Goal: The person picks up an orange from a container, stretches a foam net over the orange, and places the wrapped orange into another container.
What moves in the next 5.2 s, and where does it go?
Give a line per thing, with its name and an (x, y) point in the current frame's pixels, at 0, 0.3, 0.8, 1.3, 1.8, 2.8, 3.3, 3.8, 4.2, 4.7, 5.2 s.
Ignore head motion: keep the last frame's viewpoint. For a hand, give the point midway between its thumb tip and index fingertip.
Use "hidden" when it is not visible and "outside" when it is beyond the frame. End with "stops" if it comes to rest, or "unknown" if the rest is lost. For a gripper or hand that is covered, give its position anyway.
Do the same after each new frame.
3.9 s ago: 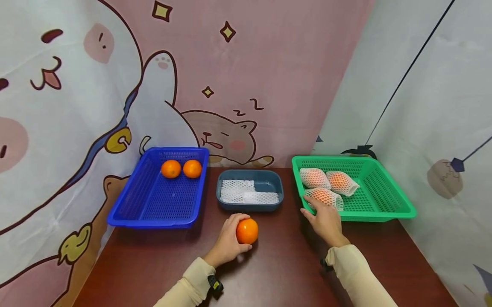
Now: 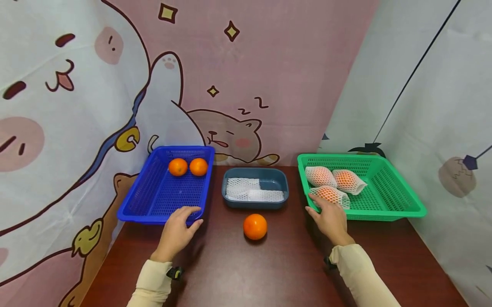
white foam net: (266, 195) (266, 195) (266, 195) (266, 195) (266, 195) (264, 190) (268, 179) (268, 201) (260, 206) (257, 212) (255, 217)
left hand: (207, 215) (206, 214) (207, 214) (207, 214) (207, 214) (207, 214) (209, 211) (241, 202) (259, 205) (258, 207) (261, 212)
right hand: (313, 202) (313, 202) (310, 195) (278, 175) (262, 183) (264, 186) (274, 174) (274, 197) (269, 208) (263, 217) (265, 205)

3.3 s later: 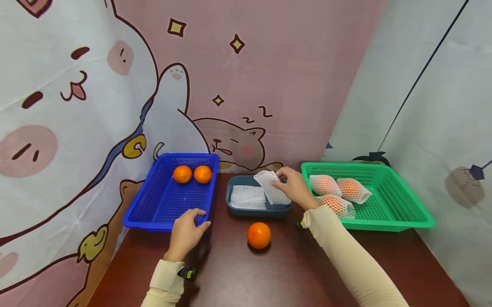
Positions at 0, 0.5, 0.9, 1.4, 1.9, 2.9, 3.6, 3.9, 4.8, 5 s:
orange: (259, 235) (259, 235) (259, 235) (259, 235) (259, 235) (241, 232) (231, 227) (230, 227) (242, 211) (250, 213)
white foam net: (272, 188) (272, 210) (264, 214) (261, 220) (259, 226) (266, 223) (269, 224) stops
left hand: (213, 219) (245, 210) (263, 214) (262, 215) (265, 221) (261, 225) (240, 229) (239, 228) (248, 210) (254, 212)
right hand: (278, 182) (278, 205) (273, 217) (267, 225) (268, 213) (271, 216) (274, 221) (274, 223) (269, 225) (267, 224)

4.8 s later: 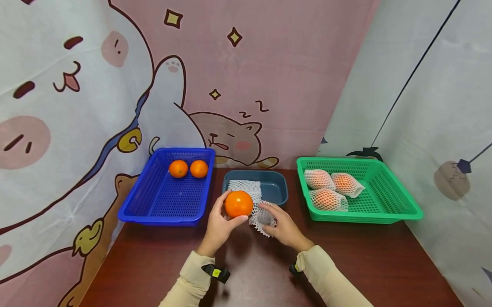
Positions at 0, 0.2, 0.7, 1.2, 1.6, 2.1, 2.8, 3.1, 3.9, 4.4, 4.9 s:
orange: (238, 205) (246, 207) (259, 214) (252, 218) (250, 220) (248, 218) (248, 215) (245, 212) (247, 218) (246, 217) (245, 214)
white foam net: (263, 218) (264, 219) (264, 216) (264, 213) (254, 214) (251, 212) (250, 211) (248, 207) (248, 214) stops
left hand: (244, 203) (251, 205) (264, 214) (257, 217) (253, 216) (253, 216) (250, 214) (247, 212) (253, 217) (252, 216) (249, 215)
right hand: (265, 218) (263, 217) (266, 214) (267, 208) (269, 213) (264, 218) (268, 215) (264, 221) (258, 216) (260, 218) (256, 229)

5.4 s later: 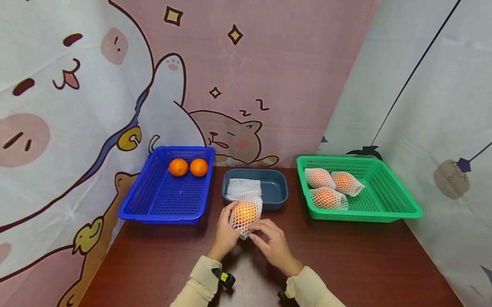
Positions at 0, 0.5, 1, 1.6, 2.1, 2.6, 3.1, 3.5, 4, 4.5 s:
orange: (245, 214) (255, 231) (258, 228) (259, 223) (258, 227) (258, 232) (259, 235) (270, 232) (295, 208) (332, 190)
white foam net: (245, 215) (253, 233) (256, 231) (257, 224) (257, 228) (255, 233) (257, 236) (267, 232) (293, 208) (329, 190)
left hand: (247, 215) (259, 229) (257, 228) (254, 221) (256, 222) (232, 211) (214, 208) stops
right hand: (256, 231) (261, 218) (262, 223) (263, 220) (262, 225) (262, 229) (265, 233) (276, 228) (302, 205) (338, 188)

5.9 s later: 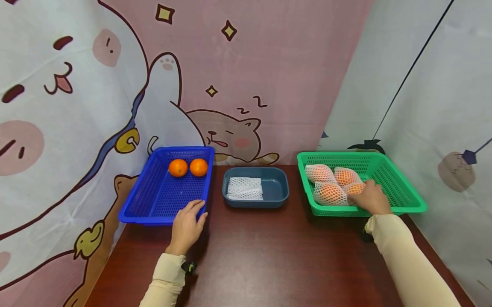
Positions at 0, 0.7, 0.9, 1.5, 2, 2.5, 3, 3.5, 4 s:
orange: (355, 191) (347, 195) stops
left hand: (211, 208) (211, 208) (210, 208) (210, 208) (211, 207) (208, 196) (187, 164) (188, 168) (185, 170)
right hand: (363, 190) (355, 193) (356, 189) (326, 193) (316, 200) stops

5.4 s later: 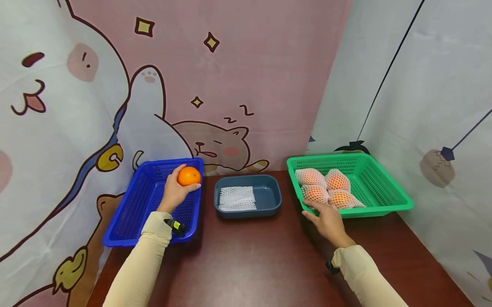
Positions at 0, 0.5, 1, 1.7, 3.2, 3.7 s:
orange: (189, 177) (231, 210) (245, 236) (245, 239) stops
left hand: (198, 175) (240, 207) (253, 232) (253, 236) (200, 228) (200, 228)
right hand: (309, 208) (310, 208) (309, 207) (309, 207) (309, 207) (302, 198)

